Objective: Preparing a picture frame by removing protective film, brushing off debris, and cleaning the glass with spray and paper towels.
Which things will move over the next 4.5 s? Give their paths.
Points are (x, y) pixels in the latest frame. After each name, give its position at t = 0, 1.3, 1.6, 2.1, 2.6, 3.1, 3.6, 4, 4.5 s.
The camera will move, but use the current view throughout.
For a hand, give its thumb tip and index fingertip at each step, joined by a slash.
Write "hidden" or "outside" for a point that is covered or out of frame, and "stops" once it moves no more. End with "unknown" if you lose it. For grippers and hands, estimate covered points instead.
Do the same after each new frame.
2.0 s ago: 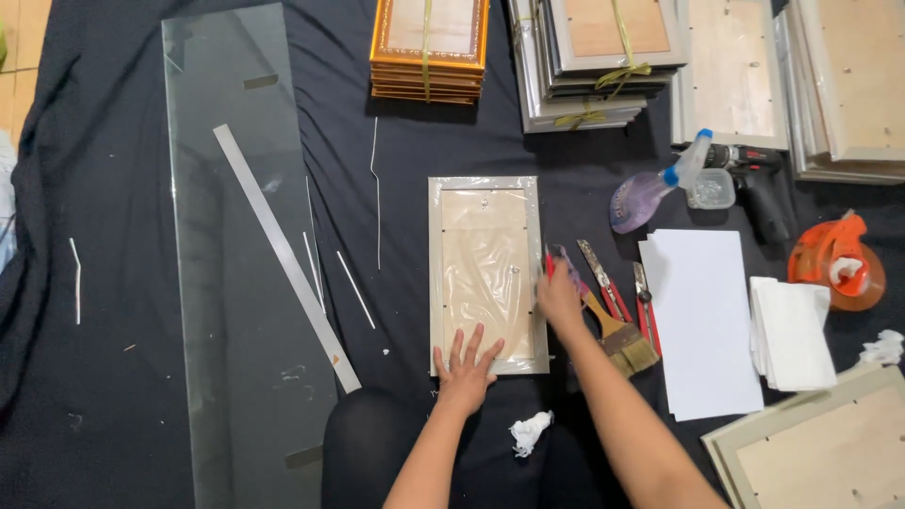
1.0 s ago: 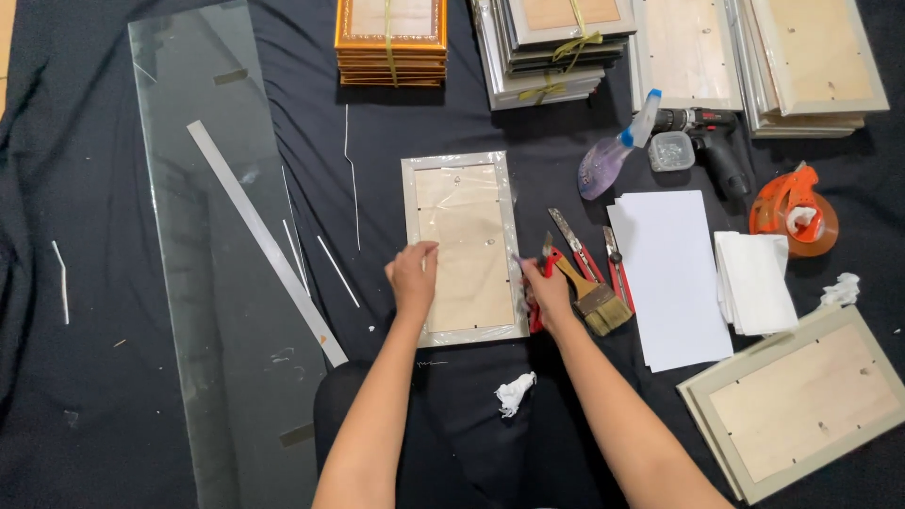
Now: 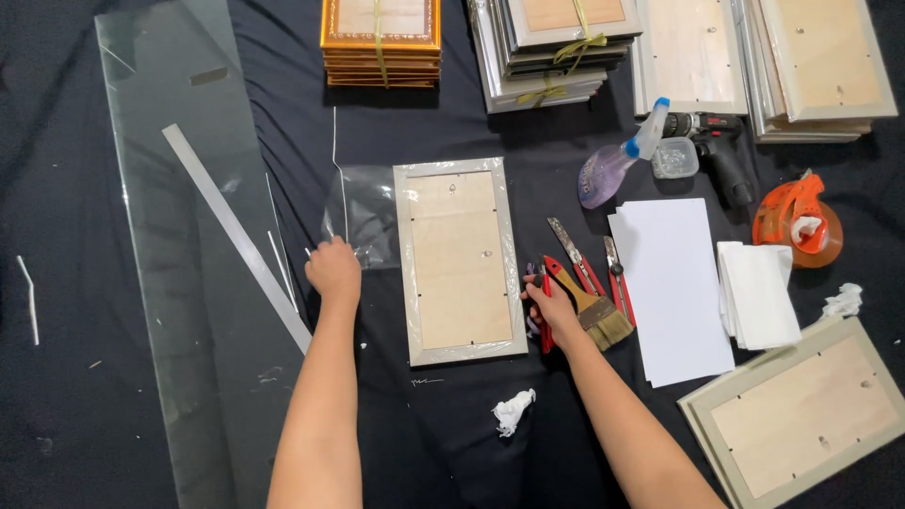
red utility knife with purple strap: (546, 303) (539, 291) (535, 288) (513, 328) (490, 327) (483, 322) (483, 324) (481, 329) (486, 354)
left hand: (346, 248)/(340, 252) (396, 279)/(378, 247) (450, 335)/(434, 309) (489, 409)/(474, 356) (484, 409)/(471, 359) (481, 411)/(470, 360) stops
right hand: (529, 284)/(527, 279) (533, 265)/(532, 284) (522, 284)/(524, 278) (507, 331)/(521, 324) (486, 332)/(497, 320) (481, 333)/(485, 318) (482, 333)/(490, 319) (490, 333)/(489, 318) (508, 360)/(497, 356)

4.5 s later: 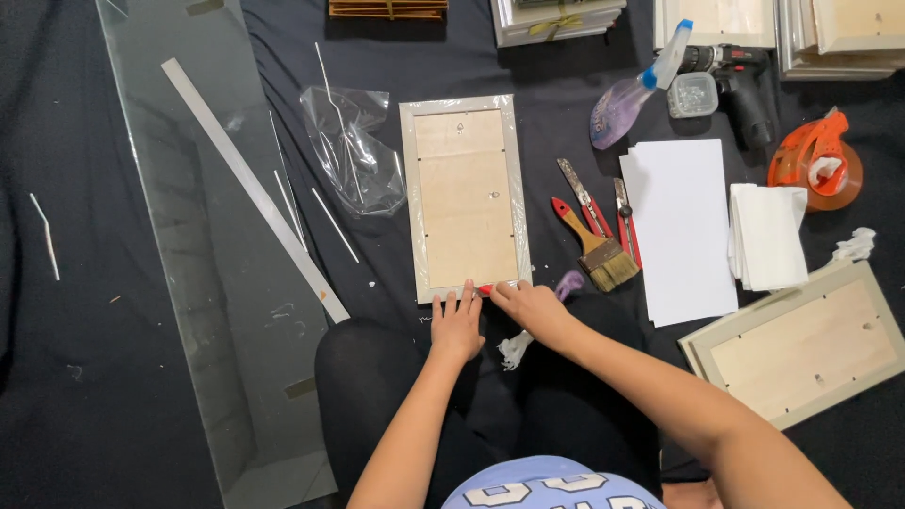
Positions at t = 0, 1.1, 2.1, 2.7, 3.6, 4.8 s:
red utility knife with purple strap: (489, 290) (511, 261) (520, 263) (526, 241) (495, 175) (497, 170)
left hand: (480, 341)/(475, 298) (460, 309)/(476, 267) (449, 308)/(476, 267) (464, 307)/(474, 269) (473, 304)/(472, 260) (481, 298)/(471, 259)
right hand: (511, 295)/(500, 292) (501, 275)/(516, 250) (515, 261)/(525, 249) (523, 244)/(523, 229) (483, 186)/(502, 166) (477, 176)/(506, 161)

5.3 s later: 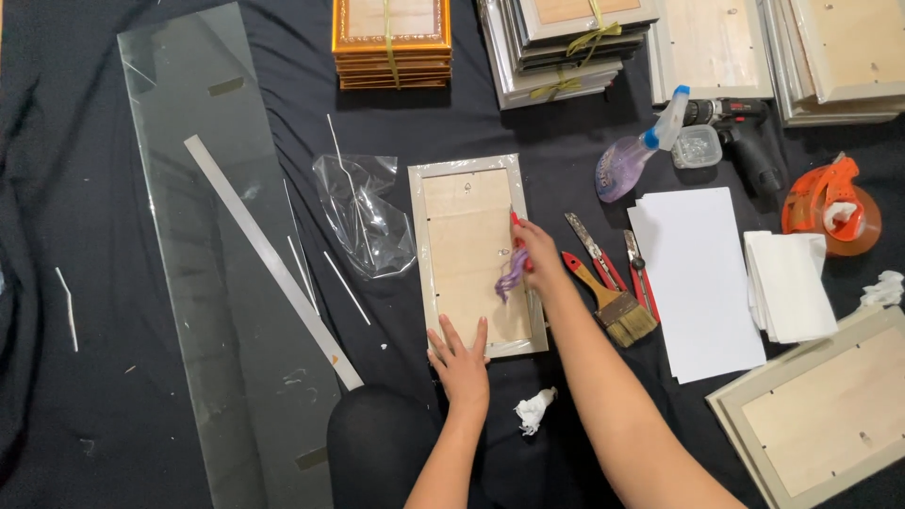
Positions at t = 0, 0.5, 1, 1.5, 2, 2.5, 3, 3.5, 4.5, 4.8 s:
red utility knife with purple strap: (518, 229) (517, 227) (524, 222) (497, 192) (495, 186) (494, 188) (493, 188) (493, 172) (466, 231) (454, 231)
right hand: (514, 224)/(520, 218) (514, 223)/(517, 218) (518, 218)/(521, 217) (505, 205)/(496, 183) (497, 192)/(495, 175) (499, 195)/(494, 178) (500, 199)/(493, 180) (500, 175)/(507, 168) (475, 234)/(479, 220) (460, 242)/(462, 227)

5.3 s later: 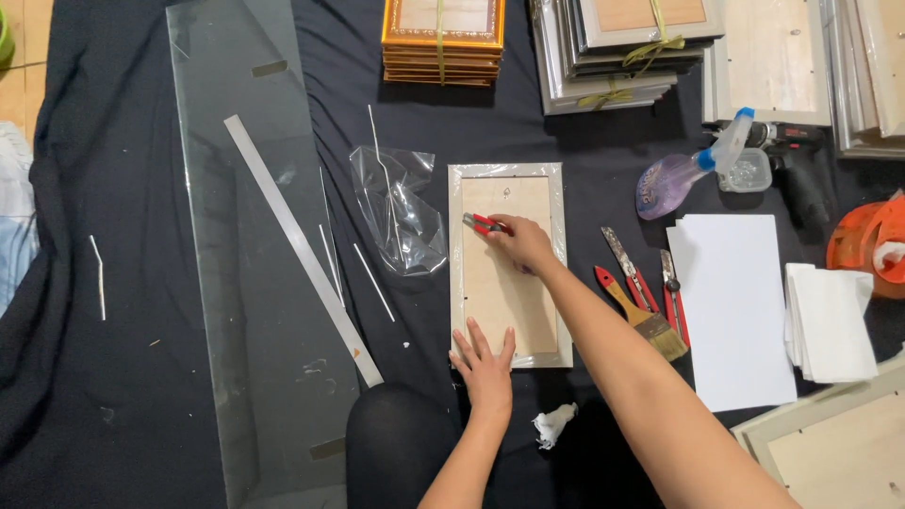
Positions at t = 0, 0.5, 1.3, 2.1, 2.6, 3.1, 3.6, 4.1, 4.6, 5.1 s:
red utility knife with purple strap: (485, 223) (471, 226) (507, 278) (496, 296) (473, 291) (459, 291) (525, 309) (584, 315) (586, 294) (586, 296)
left hand: (502, 364)/(508, 327) (495, 366)/(508, 326) (509, 358)/(504, 332) (489, 347)/(454, 314) (483, 346)/(454, 312) (478, 346)/(466, 321) (487, 347)/(453, 310) (472, 328)/(451, 309) (464, 288)/(449, 286) (462, 287)/(450, 284)
right hand: (492, 236)/(491, 220) (469, 233)/(475, 234) (515, 293)/(512, 276) (501, 304)/(499, 293) (473, 309)/(481, 309) (425, 309)/(434, 309) (547, 317)/(530, 301) (582, 318)/(576, 314) (565, 313)/(582, 307) (561, 314)/(574, 311)

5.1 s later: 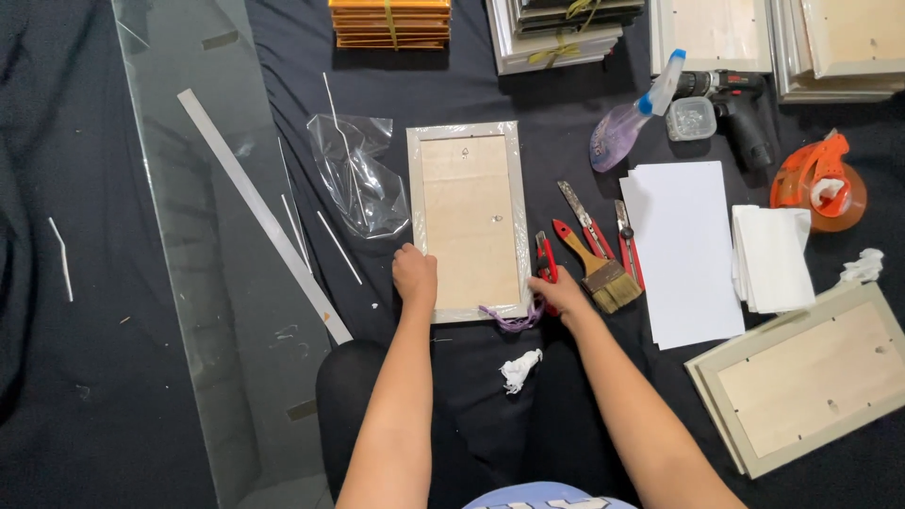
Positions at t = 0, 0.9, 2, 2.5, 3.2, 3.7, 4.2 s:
red utility knife with purple strap: (547, 262) (534, 247) (529, 154) (508, 152) (518, 155) (517, 157) (512, 128)
left hand: (425, 258)/(413, 256) (486, 308)/(483, 310) (487, 300)/(483, 307) (484, 308)/(481, 303) (418, 180)/(400, 180) (408, 180)/(400, 179) (451, 302)/(411, 246)
right hand: (524, 280)/(537, 276) (510, 260)/(532, 263) (508, 170)/(527, 177) (504, 169)/(519, 170) (504, 170)/(520, 171) (504, 172)/(520, 171) (513, 144)/(518, 139)

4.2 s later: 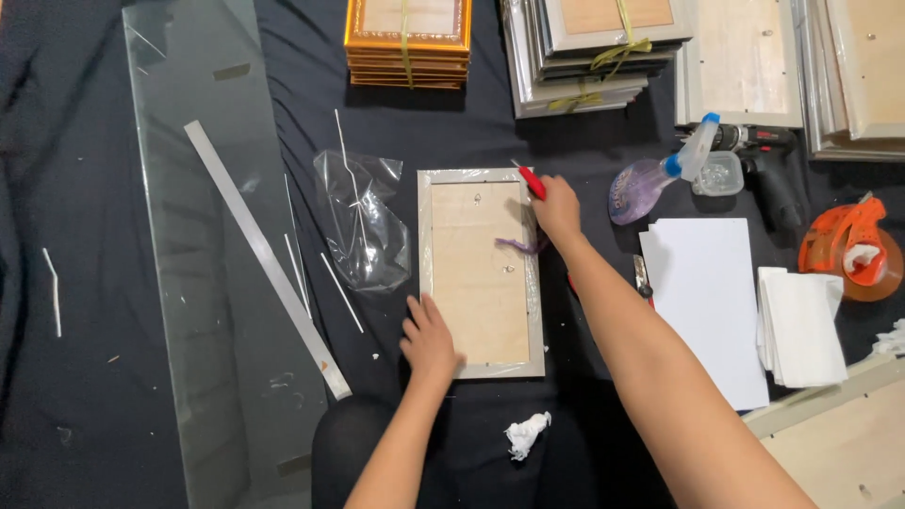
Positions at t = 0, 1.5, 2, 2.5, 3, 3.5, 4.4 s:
red utility knife with purple strap: (532, 181) (571, 332) (543, 328) (533, 334) (545, 329) (544, 325) (553, 326)
left hand: (463, 358)/(424, 298) (445, 356)/(432, 308) (467, 380)/(429, 310) (466, 377)/(428, 313) (469, 381)/(430, 313) (472, 382)/(439, 314) (525, 344)/(473, 298)
right hand: (533, 197)/(538, 191) (566, 338)/(566, 348) (544, 342)/(550, 321) (536, 353)/(541, 322) (545, 343)/(547, 318) (542, 334)/(545, 315) (557, 319)/(552, 310)

